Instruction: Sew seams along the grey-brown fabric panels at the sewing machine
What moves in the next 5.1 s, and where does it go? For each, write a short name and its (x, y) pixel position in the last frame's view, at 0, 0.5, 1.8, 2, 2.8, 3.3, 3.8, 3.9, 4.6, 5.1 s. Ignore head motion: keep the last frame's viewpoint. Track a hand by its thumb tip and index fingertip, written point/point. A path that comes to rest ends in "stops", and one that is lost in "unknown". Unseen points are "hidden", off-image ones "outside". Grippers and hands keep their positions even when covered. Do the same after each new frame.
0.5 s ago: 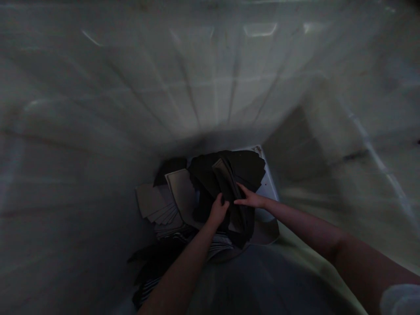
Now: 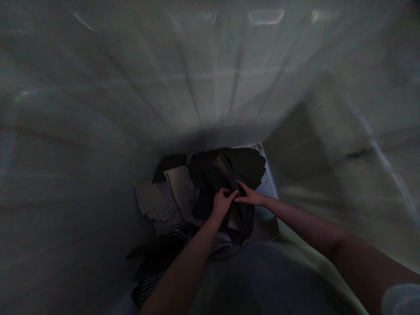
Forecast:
left hand: (235, 192)/(231, 192) (230, 195)/(225, 186) (230, 193)/(231, 189) (233, 193)/(229, 187) (233, 191)/(231, 191) (232, 191)/(231, 189) (230, 192)/(219, 175) (230, 192)/(217, 175) (220, 189)/(215, 174) unknown
right hand: (236, 201)/(235, 180) (237, 200)/(236, 181) (238, 196)/(235, 183) (239, 197)/(235, 183) (236, 199)/(234, 182) (238, 199)/(235, 182) (239, 198)/(237, 180) (238, 198)/(237, 179) (237, 189)/(230, 187) unknown

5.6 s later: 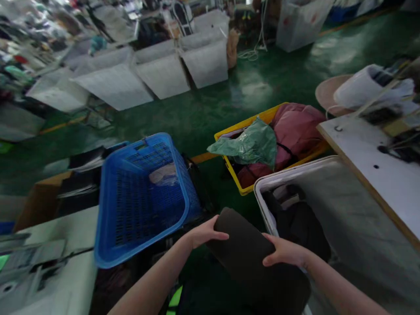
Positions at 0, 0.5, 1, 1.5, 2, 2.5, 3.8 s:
stack of grey-brown fabric panels: (256, 262) (166, 263) (112, 227) (114, 221) (110, 249) (134, 238) (166, 218)
left hand: (226, 238)/(228, 221) (132, 259)/(147, 239) (78, 231)/(94, 224) (96, 214)/(110, 209) (91, 245)/(126, 224) (99, 256)/(120, 242) (153, 219)/(155, 218)
right hand: (270, 270)/(254, 243) (200, 271)/(197, 256) (135, 211)/(144, 207) (112, 232)/(126, 217) (148, 199)/(151, 206) (149, 219)/(156, 217) (177, 207)/(180, 207)

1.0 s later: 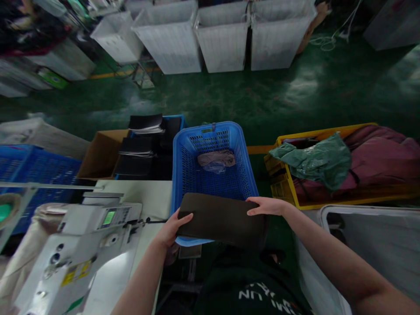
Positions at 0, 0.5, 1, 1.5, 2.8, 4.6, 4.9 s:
stack of grey-brown fabric panels: (221, 220) (220, 213) (228, 244) (242, 238) (218, 205) hidden hidden
left hand: (194, 215)/(194, 206) (202, 200)/(203, 195) (217, 238)/(227, 219) (212, 245)/(221, 234) (208, 202)/(207, 202) unknown
right hand: (251, 215)/(245, 208) (234, 231)/(231, 213) (250, 201)/(243, 206) (263, 227)/(257, 222) (230, 199)/(231, 199) (337, 236)/(327, 235) (382, 303)/(375, 303)

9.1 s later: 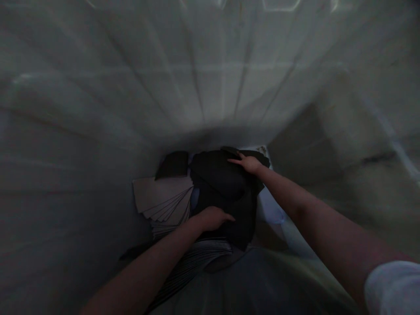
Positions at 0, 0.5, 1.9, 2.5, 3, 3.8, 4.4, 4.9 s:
stack of dark olive fabric panels: (244, 158) (244, 161) (237, 161) (237, 161) (235, 161) (233, 159) (233, 159) (228, 200)
left hand: (226, 223)/(236, 220) (227, 222)/(237, 213) (215, 207)/(205, 188) (213, 206)/(219, 200) (213, 204)/(219, 199) (212, 203)/(218, 198) (214, 203)/(218, 197) (230, 205)/(224, 198)
right hand: (243, 164)/(234, 159) (239, 168)/(240, 163) (237, 167)/(235, 161) (234, 167)/(231, 161) (234, 157)/(229, 152) (232, 156)/(224, 150) (231, 159)/(231, 153) (232, 185)/(230, 168)

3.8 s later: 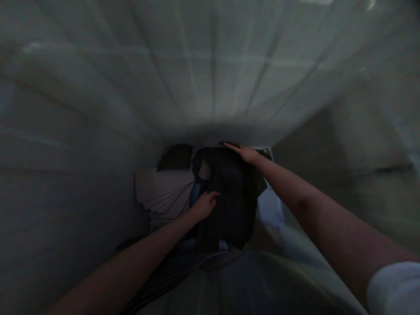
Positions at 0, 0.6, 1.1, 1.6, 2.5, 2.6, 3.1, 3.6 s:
stack of dark olive fabric panels: (244, 156) (245, 155) (236, 198) (234, 202) hidden hidden hidden hidden
left hand: (213, 199)/(220, 195) (215, 200)/(219, 194) (232, 203)/(226, 195) (225, 202)/(225, 184) unknown
right hand: (237, 154)/(229, 147) (236, 156)/(236, 151) (235, 183)/(235, 165) (237, 177)/(232, 156) unknown

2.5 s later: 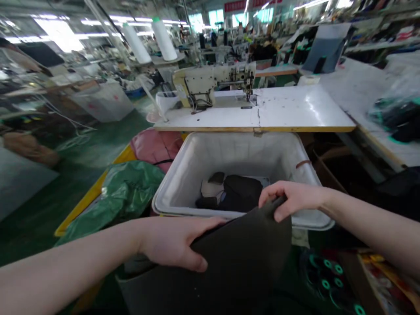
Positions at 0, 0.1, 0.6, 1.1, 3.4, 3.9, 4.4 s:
stack of dark olive fabric panels: (220, 267) outside outside outside hidden hidden hidden
left hand: (203, 273)/(235, 230) outside/(245, 303) outside outside unknown
right hand: (282, 225)/(265, 214) (317, 303)/(279, 267) outside outside unknown

